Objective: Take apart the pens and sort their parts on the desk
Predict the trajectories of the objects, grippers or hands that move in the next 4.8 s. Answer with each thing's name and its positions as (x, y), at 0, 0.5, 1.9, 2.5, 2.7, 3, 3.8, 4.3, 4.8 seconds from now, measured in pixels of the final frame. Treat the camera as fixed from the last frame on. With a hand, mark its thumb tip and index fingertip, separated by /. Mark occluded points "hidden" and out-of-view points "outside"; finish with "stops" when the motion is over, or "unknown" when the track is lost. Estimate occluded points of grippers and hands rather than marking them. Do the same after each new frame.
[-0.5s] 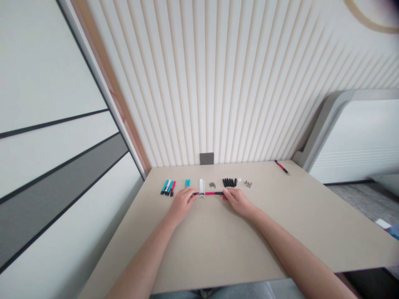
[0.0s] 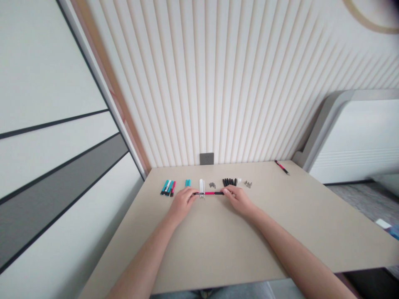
right hand: (224, 192)/(222, 195) (223, 191)/(222, 194) (221, 194)/(221, 194) (222, 195)/(222, 197) (223, 193)/(223, 201) (236, 182)/(232, 180) (252, 183)/(253, 184) (252, 186)/(251, 187) (235, 184)/(234, 183)

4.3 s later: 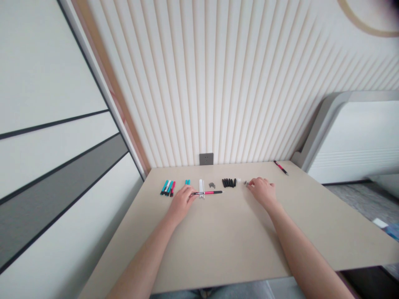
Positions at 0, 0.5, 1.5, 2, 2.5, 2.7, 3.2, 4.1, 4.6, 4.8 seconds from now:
black pen grip: (218, 192) (217, 190) (217, 191) (218, 191) (218, 192) (217, 190) (218, 195) (217, 196) (209, 205) (209, 207)
silver pen tip: hidden (234, 182) (223, 190) (224, 191) (223, 190) (223, 190) hidden hidden hidden hidden
left hand: (196, 195)/(198, 196) (196, 194)/(196, 195) (196, 195)/(197, 195) (196, 195)/(197, 195) (196, 195)/(197, 195) (196, 194)/(197, 195) (197, 196)/(197, 198) (195, 193)/(195, 190) (202, 193)/(199, 179) (208, 198)/(202, 179)
right hand: (251, 186)/(250, 187) (235, 184)/(234, 183) (224, 191)/(221, 191) (224, 188)/(225, 198) (223, 190)/(224, 199) (223, 191)/(222, 195) (224, 192)/(230, 206) (221, 196)/(224, 206) (212, 212)/(215, 222) (210, 213)/(216, 223)

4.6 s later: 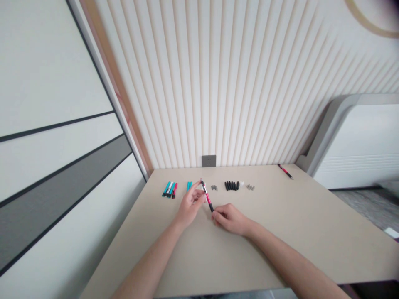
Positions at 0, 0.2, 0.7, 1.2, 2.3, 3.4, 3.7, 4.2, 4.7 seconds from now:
red pen with silver clip: (208, 198) (209, 198) (211, 204) (216, 210) (218, 208) (218, 205) (219, 205) (213, 197) (210, 192)
black pen grip: (211, 208) (211, 210) (214, 217) (216, 223) (217, 220) (218, 216) (218, 216) (216, 211) (218, 197)
silver pen tip: hidden hidden (215, 225) (216, 232) (217, 228) (218, 224) (217, 222) (217, 216) hidden
left hand: (205, 196)/(202, 182) (210, 201)/(204, 181) (213, 205)/(206, 183) (217, 209)/(207, 185) (219, 214)/(210, 187) (220, 216)/(212, 188) (219, 214)/(212, 188) (217, 207)/(212, 188) (208, 199)/(209, 192)
right hand: (214, 215)/(217, 226) (213, 216)/(219, 227) (218, 202)/(215, 203) (216, 207)/(214, 187) (216, 205)/(216, 189) (218, 200)/(218, 185) (219, 199)/(220, 184) (216, 203)/(218, 183) (221, 199)/(218, 197)

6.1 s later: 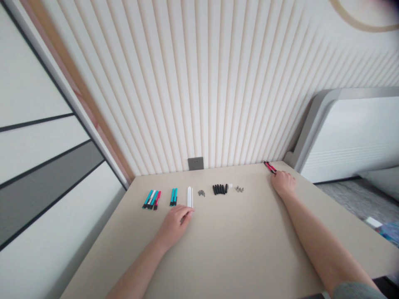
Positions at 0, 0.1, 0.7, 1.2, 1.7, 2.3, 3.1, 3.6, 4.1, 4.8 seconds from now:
left hand: (191, 213)/(195, 213) (192, 213)/(196, 213) (192, 214)/(195, 214) (192, 214)/(195, 214) (192, 214)/(195, 214) (192, 214)/(195, 214) (191, 214)/(196, 215) (188, 217)/(195, 211) (181, 210)/(187, 209) (171, 206)/(172, 208)
right hand: (275, 175)/(277, 176) (275, 175)/(277, 176) (276, 176)/(277, 177) (278, 176)/(277, 177) (282, 176)/(281, 177) (280, 175)/(278, 175) (278, 173)/(275, 170) (217, 197)/(212, 195) (217, 199)/(214, 197) (217, 201)/(213, 200)

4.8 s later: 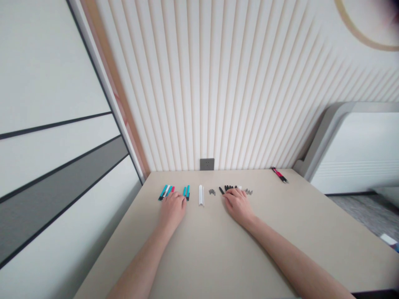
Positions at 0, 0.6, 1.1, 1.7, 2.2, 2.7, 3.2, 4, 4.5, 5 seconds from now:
red pen barrel: (172, 191) (172, 191) (172, 192) (177, 194) (178, 192) (208, 207) stops
white pen refill: (203, 195) (203, 195) (204, 197) (210, 199) stops
small white plastic pen part: hidden hidden hidden hidden hidden hidden hidden (239, 188) (229, 195) (219, 205)
left hand: (184, 199)/(185, 201) (181, 202)/(184, 200) (171, 199)/(173, 198) (175, 200)/(176, 199) (174, 197)/(177, 196) (199, 207)/(204, 207) stops
right hand: (227, 199)/(223, 198) (206, 213)/(200, 207) (211, 212)/(207, 211) (220, 206)/(220, 209) (221, 202)/(219, 203) (245, 189)/(242, 186) (242, 190)/(239, 188) (242, 191)/(239, 190) (232, 197)/(229, 197) (221, 208)/(216, 208)

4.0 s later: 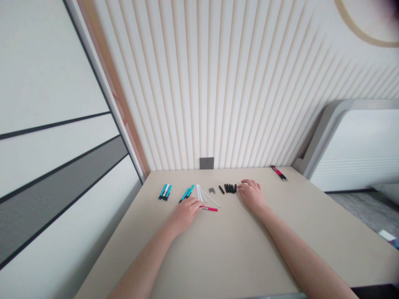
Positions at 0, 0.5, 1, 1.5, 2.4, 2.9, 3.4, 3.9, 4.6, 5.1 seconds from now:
small white plastic pen part: (238, 187) (229, 194) (218, 204) (218, 203) (218, 202) (219, 204) (218, 203) (219, 203) (219, 201) hidden
right hand: (241, 189)/(238, 188) (232, 196)/(229, 196) (221, 207)/(216, 206) (220, 204)/(216, 205) (219, 205)/(216, 204) (220, 204)/(217, 204) (220, 204)/(216, 205) (219, 205)/(216, 205) (221, 202)/(218, 203) (217, 205)/(214, 201)

